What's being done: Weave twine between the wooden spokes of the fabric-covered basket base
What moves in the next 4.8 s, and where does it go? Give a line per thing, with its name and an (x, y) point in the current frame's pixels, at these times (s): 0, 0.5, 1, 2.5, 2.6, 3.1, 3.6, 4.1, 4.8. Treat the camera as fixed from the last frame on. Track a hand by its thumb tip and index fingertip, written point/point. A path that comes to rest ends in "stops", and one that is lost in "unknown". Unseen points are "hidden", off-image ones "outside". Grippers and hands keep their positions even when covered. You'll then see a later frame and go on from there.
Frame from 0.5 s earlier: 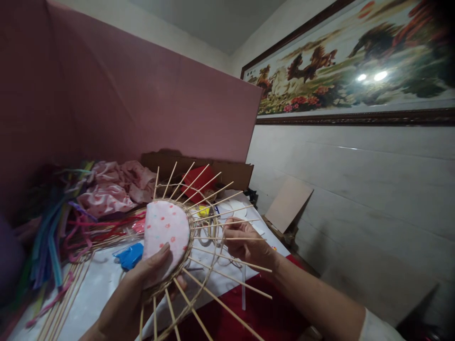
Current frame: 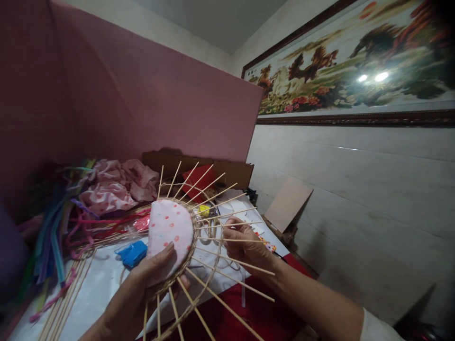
left hand: (180, 244)/(188, 270) (179, 248)/(187, 253) (178, 249)/(188, 251) (181, 250)/(189, 255) stops
right hand: (224, 231)/(233, 232) (226, 230)/(234, 233) (224, 232)/(230, 232) (220, 245)/(227, 237) (220, 244)/(227, 237) (221, 241)/(226, 240) (222, 244)/(227, 242) (226, 241)/(230, 237) (225, 237)/(227, 236)

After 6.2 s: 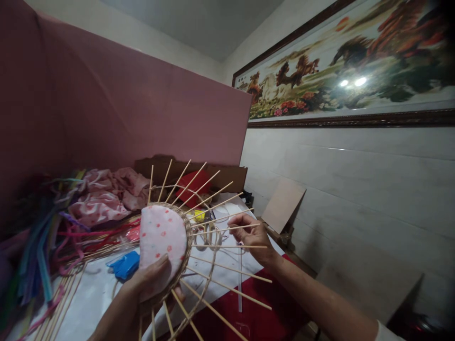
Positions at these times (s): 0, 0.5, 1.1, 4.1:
left hand: (175, 257)/(182, 272) (174, 259)/(178, 263) (175, 256)/(179, 271) unknown
right hand: (229, 225)/(230, 226) (238, 219)/(241, 222) (250, 214)/(245, 211) (236, 227)/(233, 226)

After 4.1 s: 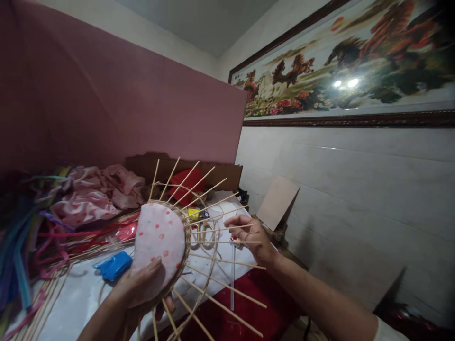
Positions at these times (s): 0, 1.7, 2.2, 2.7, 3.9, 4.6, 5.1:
floral-patterned hot glue gun: (236, 241) (257, 229) (259, 210) (265, 215) (243, 232) stops
right hand: (228, 226)/(226, 225) (255, 224)/(251, 224) (262, 213)/(257, 213) (265, 224)/(259, 236) (242, 239)/(250, 261) (240, 239)/(249, 263) (242, 244)/(260, 263)

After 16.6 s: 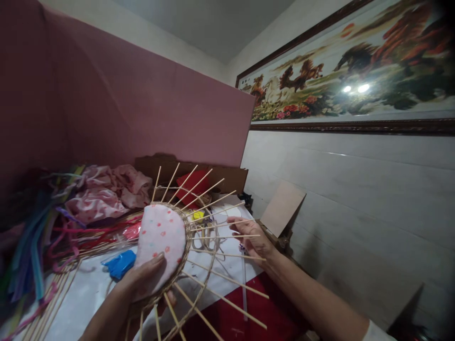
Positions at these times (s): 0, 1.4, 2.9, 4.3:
tan twine strand: hidden (197, 259) (196, 249) (201, 248)
right hand: (233, 221)/(231, 221) (204, 252)/(196, 260) (212, 171)/(219, 188) (195, 201)/(198, 206)

